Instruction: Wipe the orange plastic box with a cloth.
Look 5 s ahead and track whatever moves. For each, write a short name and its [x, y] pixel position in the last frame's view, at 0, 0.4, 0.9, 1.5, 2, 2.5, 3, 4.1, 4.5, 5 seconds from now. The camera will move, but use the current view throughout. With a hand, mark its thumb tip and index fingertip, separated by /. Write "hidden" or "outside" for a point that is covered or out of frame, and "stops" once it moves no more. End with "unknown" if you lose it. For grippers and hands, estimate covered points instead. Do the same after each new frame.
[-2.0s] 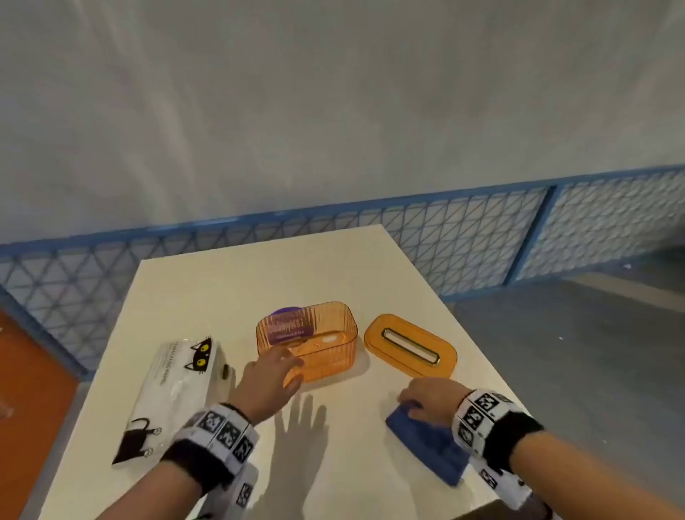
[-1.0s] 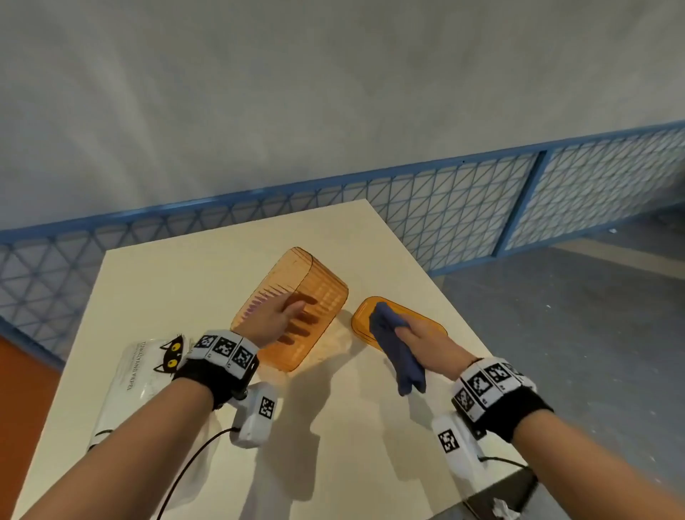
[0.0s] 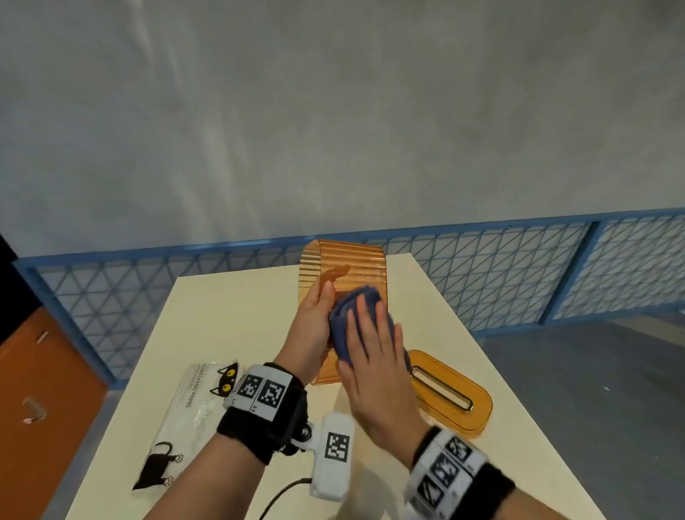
orange ribbed plastic box: [344, 295] [339, 288] [345, 314] [360, 309] [332, 351] [324, 343] [305, 297] [313, 317] [315, 323] [341, 327]
blue cloth: [359, 318] [357, 316] [354, 241] [379, 252] [344, 320] [316, 289] [332, 319] [297, 312] [290, 312] [346, 262]
left hand: [331, 279]/[354, 271] [320, 272]/[341, 264] [322, 268]/[341, 255] [356, 292]/[363, 264] [296, 276]/[339, 289] [308, 277]/[346, 284] [285, 288]/[335, 296] [321, 350]/[329, 317] [321, 356]/[326, 319] [334, 321]/[340, 282]
right hand: [342, 349]/[352, 304] [341, 351]/[341, 307] [350, 261]/[351, 220] [372, 225]/[362, 219] [330, 311]/[316, 287] [319, 275]/[309, 260] [313, 366]/[305, 322] [287, 320]/[256, 299] [281, 323]/[249, 290] [332, 238]/[316, 223]

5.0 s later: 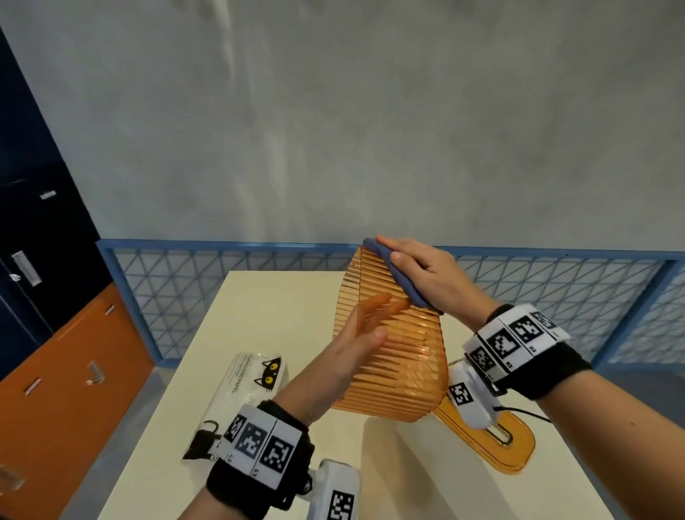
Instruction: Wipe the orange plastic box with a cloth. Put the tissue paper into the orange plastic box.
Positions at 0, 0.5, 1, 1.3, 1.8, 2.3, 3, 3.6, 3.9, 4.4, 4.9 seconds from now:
orange ribbed plastic box: [391, 338] [368, 353] [372, 348] [355, 350] [361, 346] [380, 375] [373, 405] [376, 409] [364, 410] stops
blue cloth: [401, 276] [402, 294] [392, 294] [393, 318] [410, 325] [461, 385] [461, 494] [443, 482] [432, 474] stops
plastic tissue pack with cat print: [238, 402] [238, 402] [238, 402] [238, 402] [238, 402] [238, 402] [238, 402] [244, 411] [238, 422] [194, 427] [199, 441]
left hand: [391, 331]/[397, 294] [380, 339]/[399, 316] [390, 362]/[414, 350] [388, 376]/[408, 367] [384, 365]/[408, 356] [393, 368]/[410, 366] [390, 441]/[411, 431] [290, 435]/[278, 372] [227, 463]/[227, 416] [151, 437]/[174, 426] [157, 479]/[167, 475]
right hand: [391, 251]/[375, 235] [381, 257]/[360, 249] [371, 256]/[351, 265] [377, 278]/[367, 264] [393, 326]/[392, 288] [442, 379]/[444, 395] [448, 499]/[436, 459] [327, 399]/[317, 384] [284, 409]/[290, 406] [291, 411]/[291, 430] [291, 421]/[294, 426]

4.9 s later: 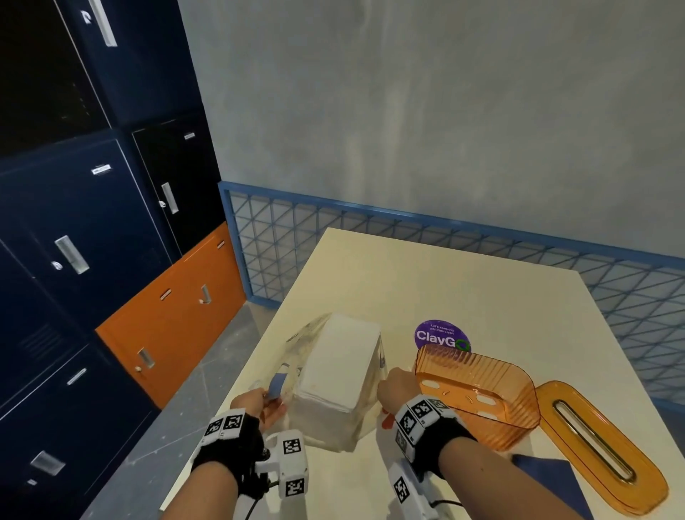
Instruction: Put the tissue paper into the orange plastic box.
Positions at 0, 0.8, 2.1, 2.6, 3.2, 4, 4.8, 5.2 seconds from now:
stack of white tissues: [338, 361] [338, 361] [406, 325] [373, 324] [350, 338] [461, 338] [477, 397] [473, 400]
left hand: [263, 397]/[272, 396] [369, 366]/[347, 352] [375, 359]/[393, 354] [332, 343]/[317, 320] [310, 349]/[313, 340] [404, 318]/[403, 318] [430, 364]/[435, 360] [443, 378]/[439, 375]
right hand: [383, 383]/[383, 389] [519, 391]/[528, 367] [417, 290]/[404, 318] [392, 307]/[383, 296] [385, 348]/[380, 323] [496, 331]/[501, 331] [511, 388]/[512, 378] [499, 401]/[496, 399]

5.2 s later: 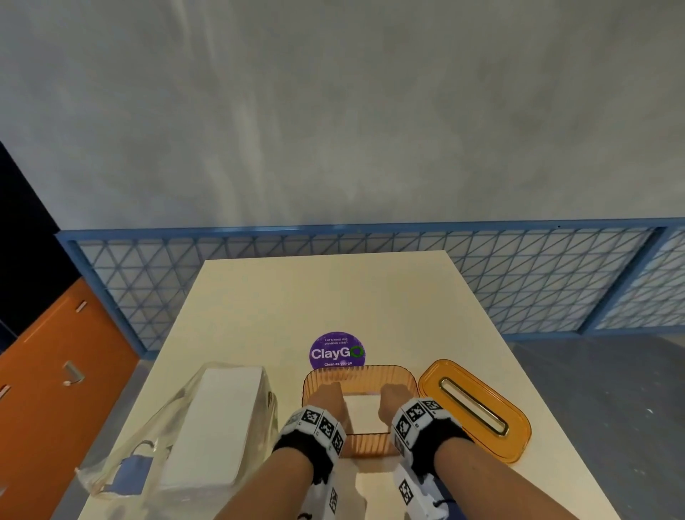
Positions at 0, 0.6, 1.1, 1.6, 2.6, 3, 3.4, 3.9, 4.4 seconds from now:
stack of white tissues: hidden hidden [210, 407] [211, 410] [288, 391] [343, 381] [367, 400] [363, 410] [361, 411]
left hand: [335, 397]/[334, 394] [258, 405]/[228, 392] [228, 407]/[231, 403] [231, 410]/[231, 400] [235, 384]/[252, 377] [295, 372]/[293, 361] [317, 380]/[322, 378] [326, 391]/[332, 374] [335, 404]/[328, 400]
right hand: [388, 403]/[388, 400] [414, 392]/[410, 395] [416, 395]/[415, 408] [416, 396]/[413, 397] [326, 343]/[316, 334] [380, 362]/[377, 351] [402, 382]/[400, 376] [388, 383]/[383, 372] [388, 399]/[384, 394]

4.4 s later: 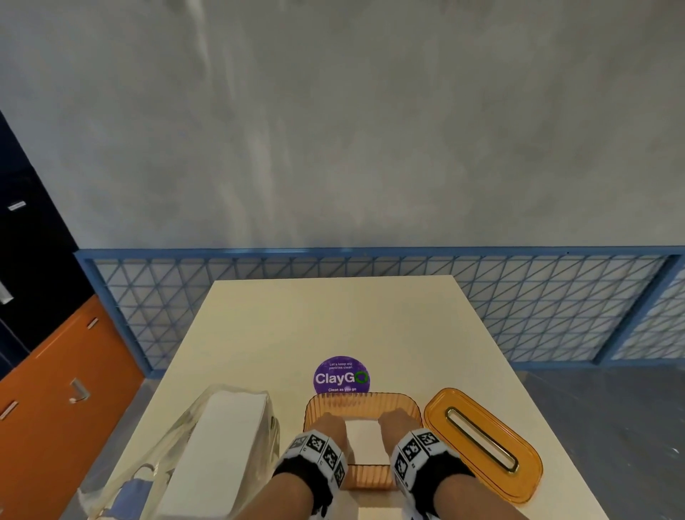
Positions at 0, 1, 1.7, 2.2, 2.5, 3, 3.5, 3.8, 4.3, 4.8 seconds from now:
stack of white tissues: [364, 441] [355, 470] [355, 470] [355, 470] [355, 470] [355, 470] [355, 470] hidden hidden hidden
stack of white tissues: hidden hidden [223, 426] [245, 370] [327, 391] [334, 390] [353, 423] [359, 446] [360, 453] [361, 456]
left hand: [338, 432]/[331, 427] [256, 434]/[245, 415] [232, 439]/[236, 422] [228, 384]/[234, 382] [318, 436]/[327, 406] [282, 383]/[316, 386] [301, 407]/[303, 412] [308, 422]/[313, 416] [338, 443]/[331, 439] [331, 421]/[334, 416]
right hand: [392, 428]/[388, 423] [420, 432]/[411, 428] [419, 433]/[416, 420] [380, 376]/[386, 374] [328, 365]/[323, 370] [365, 372]/[356, 362] [393, 418]/[401, 420] [399, 433]/[402, 436] [384, 437]/[384, 433] [395, 414]/[385, 404]

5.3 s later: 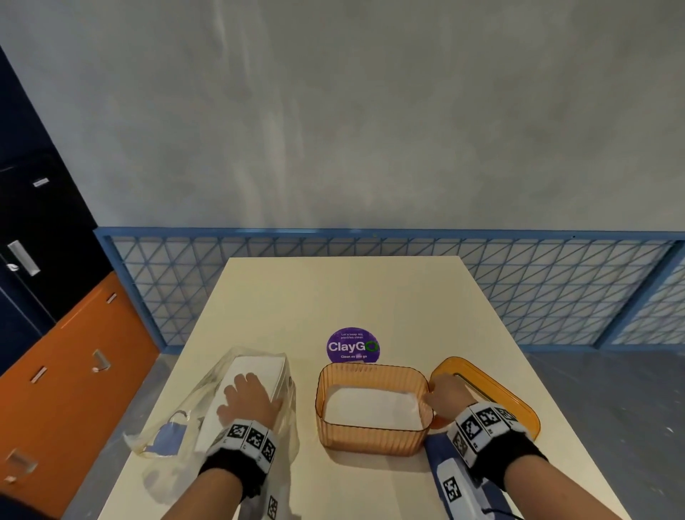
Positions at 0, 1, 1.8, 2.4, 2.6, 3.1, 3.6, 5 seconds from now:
stack of white tissues: hidden [265, 322] [351, 349] [377, 395] [378, 399] [374, 407] [375, 407] [366, 412]
left hand: [281, 391]/[253, 376] [248, 343]/[251, 328] [301, 347]/[322, 356] [329, 381]/[327, 348] [335, 386]/[334, 348] [350, 405]/[348, 395] [350, 408]/[350, 395] [254, 405]/[254, 397]
right hand: [430, 392]/[435, 408] [413, 355]/[422, 364] [379, 327]/[368, 321] [417, 387]/[419, 390] [415, 386]/[414, 391] [393, 396]/[388, 390] [398, 401]/[393, 399] [425, 391]/[415, 366]

